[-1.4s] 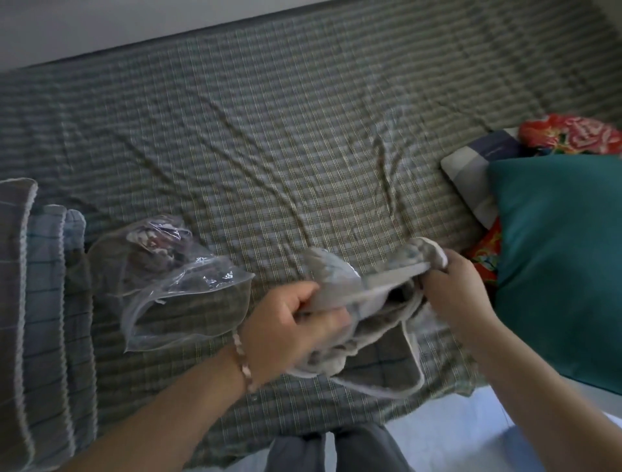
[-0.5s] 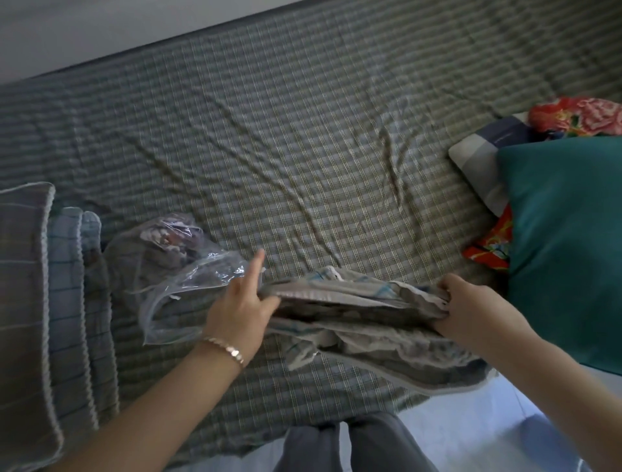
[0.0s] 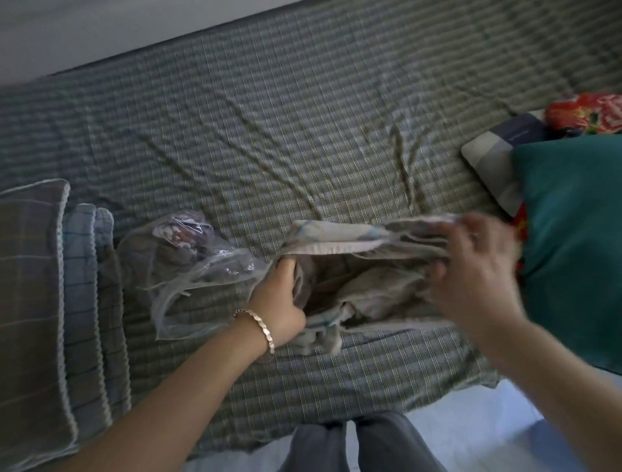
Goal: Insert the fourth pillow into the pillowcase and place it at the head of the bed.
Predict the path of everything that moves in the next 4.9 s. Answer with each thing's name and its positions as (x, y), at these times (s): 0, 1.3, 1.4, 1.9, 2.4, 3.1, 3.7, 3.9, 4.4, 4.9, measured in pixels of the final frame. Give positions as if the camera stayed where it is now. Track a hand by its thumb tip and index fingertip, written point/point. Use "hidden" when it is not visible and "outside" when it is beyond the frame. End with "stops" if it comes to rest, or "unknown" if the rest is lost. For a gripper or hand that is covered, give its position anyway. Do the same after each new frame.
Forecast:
gray pillowcase with blue checks: (362, 277) (373, 285) (390, 282) (454, 248) (475, 240) (441, 234) (387, 216) (401, 189) (380, 201) (381, 192)
teal pillow: (578, 243) (578, 243) (578, 243) outside outside (617, 238) (493, 279) (483, 259) (494, 238) (482, 236)
left hand: (299, 301)/(303, 245) (363, 275)/(362, 248) (392, 259)/(387, 233) (461, 225)/(466, 214) (470, 220)/(485, 211) (418, 209)/(413, 189) (360, 257)/(397, 222) (359, 246)/(392, 197) (363, 244)/(364, 253) (389, 225)/(369, 217)
right hand: (443, 266)/(437, 228) (453, 299)/(460, 270) (511, 262)/(555, 242) (548, 225)/(579, 215) outside (618, 254)/(621, 206) (517, 296)/(493, 241) (512, 274)/(507, 217) (522, 240)/(527, 193) (502, 281)/(503, 225)

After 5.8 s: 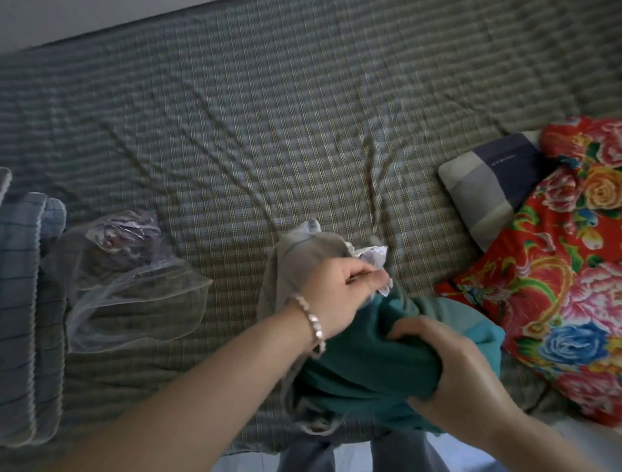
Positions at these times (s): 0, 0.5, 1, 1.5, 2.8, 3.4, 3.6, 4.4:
gray pillowcase with blue checks: (301, 268) (363, 270) (366, 248) (350, 268) (348, 251) (337, 245) (316, 269) (320, 266)
teal pillow: (394, 362) (402, 358) (405, 341) (368, 368) (365, 356) (349, 331) (363, 376) (345, 374)
left hand: (386, 267)/(387, 284) (335, 315)/(359, 293) (341, 288)/(348, 297) (268, 309)/(263, 307) (264, 274)/(267, 235) (255, 260)/(247, 221) (314, 325)/(334, 300) (283, 281)/(281, 265)
right hand: (398, 384)/(374, 328) (420, 346)/(428, 310) (456, 303)/(468, 285) (394, 343)/(406, 330) (411, 308)/(403, 308) (372, 345)/(396, 328) (371, 325)/(383, 322) (368, 296)/(357, 295)

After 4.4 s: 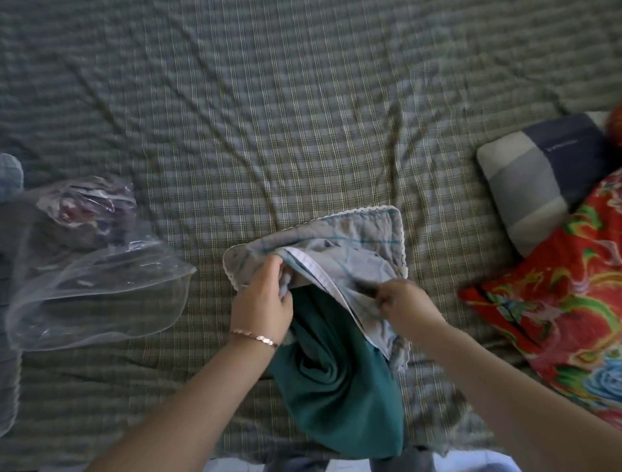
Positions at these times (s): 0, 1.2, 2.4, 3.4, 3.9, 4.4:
gray pillowcase with blue checks: (330, 263) (358, 299) (371, 282) (357, 267) (356, 287) (360, 272)
teal pillow: (335, 380) (335, 380) (335, 380) (335, 380) (335, 380) (379, 389)
left hand: (284, 280)/(282, 261) (330, 290)/(321, 296) (327, 238)/(325, 237) (311, 339)/(304, 354) (292, 378)/(292, 383) (319, 270)/(307, 266)
right hand: (387, 302)/(373, 299) (416, 327)/(426, 333) (441, 276)/(423, 290) (389, 340)/(383, 324) (398, 391)/(391, 385) (308, 361)/(349, 332)

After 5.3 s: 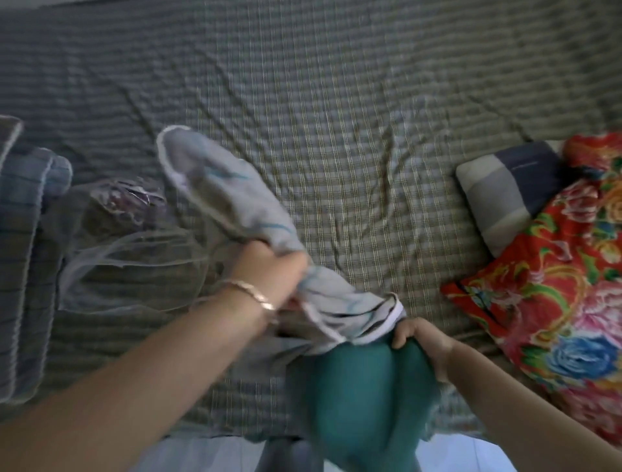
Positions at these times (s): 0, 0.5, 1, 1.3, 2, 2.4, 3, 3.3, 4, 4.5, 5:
gray pillowcase with blue checks: (272, 248) (369, 261) (365, 259) (364, 258) (382, 300) (385, 301) (419, 275) (418, 193) (352, 222) (366, 231) (366, 249)
teal pillow: (362, 399) (395, 372) (395, 372) (395, 372) hidden hidden (480, 300) (501, 278) (387, 300) stops
left hand: (311, 252)/(301, 265) (326, 267)/(325, 262) (374, 286)/(368, 291) (353, 342)/(330, 305) (382, 395)/(379, 399) (404, 271)/(401, 266) (397, 214)/(384, 204) (371, 174)/(356, 155) (352, 255)/(350, 256) (349, 288)/(355, 290) (294, 315)/(294, 310)
right hand: (393, 354)/(368, 356) (436, 283)/(428, 275) (379, 281)/(381, 289) (406, 310)/(411, 296) (472, 413)/(479, 413) (436, 360)/(449, 340) (497, 359)/(487, 338) (443, 365)/(442, 332) (379, 266)/(395, 250) (437, 303)/(434, 298) (438, 320)/(430, 308)

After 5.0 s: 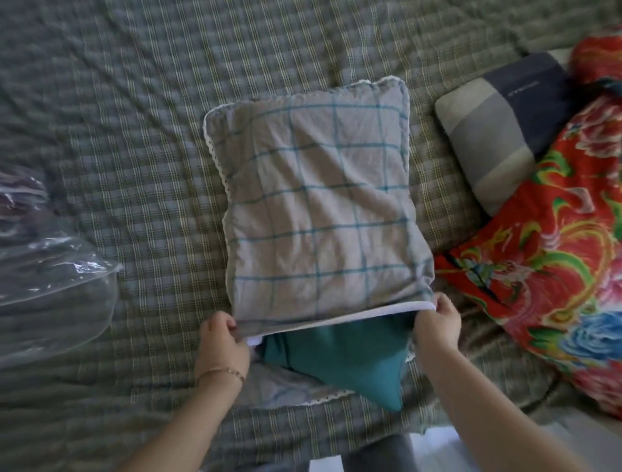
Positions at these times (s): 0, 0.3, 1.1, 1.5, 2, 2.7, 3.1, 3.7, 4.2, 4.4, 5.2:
gray pillowcase with blue checks: (323, 234) (326, 237) (317, 245) (322, 238) (302, 241) (313, 251) (302, 263) (299, 254) (315, 257) (328, 250) (333, 250)
teal pillow: (345, 352) (345, 352) (337, 392) (347, 381) (334, 330) (320, 352) (322, 361) (295, 370) (314, 343) (332, 339) (338, 326)
left hand: (239, 333)/(236, 327) (250, 329)/(261, 351) (325, 368)/(334, 366) (300, 342)/(305, 323) (276, 463)/outside (228, 470)/outside (235, 452)/(251, 456) (221, 438)/(224, 450) (377, 390)/(375, 369) (405, 395)/(405, 372) (281, 342)/(266, 335)
right hand: (422, 316)/(410, 303) (448, 352)/(452, 358) (307, 346)/(351, 349) (349, 340)/(370, 342) (337, 265)/(355, 266) (305, 384)/(329, 355) (277, 393)/(271, 386) (359, 444)/(367, 441) (429, 446)/(426, 454) (436, 465)/(435, 471) (425, 329)/(427, 315)

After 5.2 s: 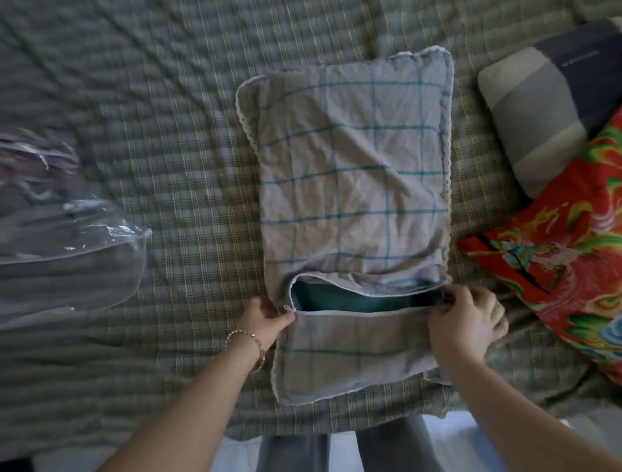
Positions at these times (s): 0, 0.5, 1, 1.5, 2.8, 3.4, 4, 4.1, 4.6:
gray pillowcase with blue checks: (352, 224) (347, 223) (334, 229) (336, 228) (341, 232) (340, 234) outside hidden hidden
left hand: (298, 314)/(283, 307) (279, 311)/(282, 314) (274, 335)/(273, 312) (279, 338)/(279, 324) (356, 324)/(365, 320) (308, 305)/(307, 318) outside unknown
right hand: (445, 305)/(447, 291) (284, 319)/(290, 306) (274, 334)/(267, 329) (272, 341)/(273, 324) (453, 305)/(452, 303) (375, 312)/(385, 316) outside unknown

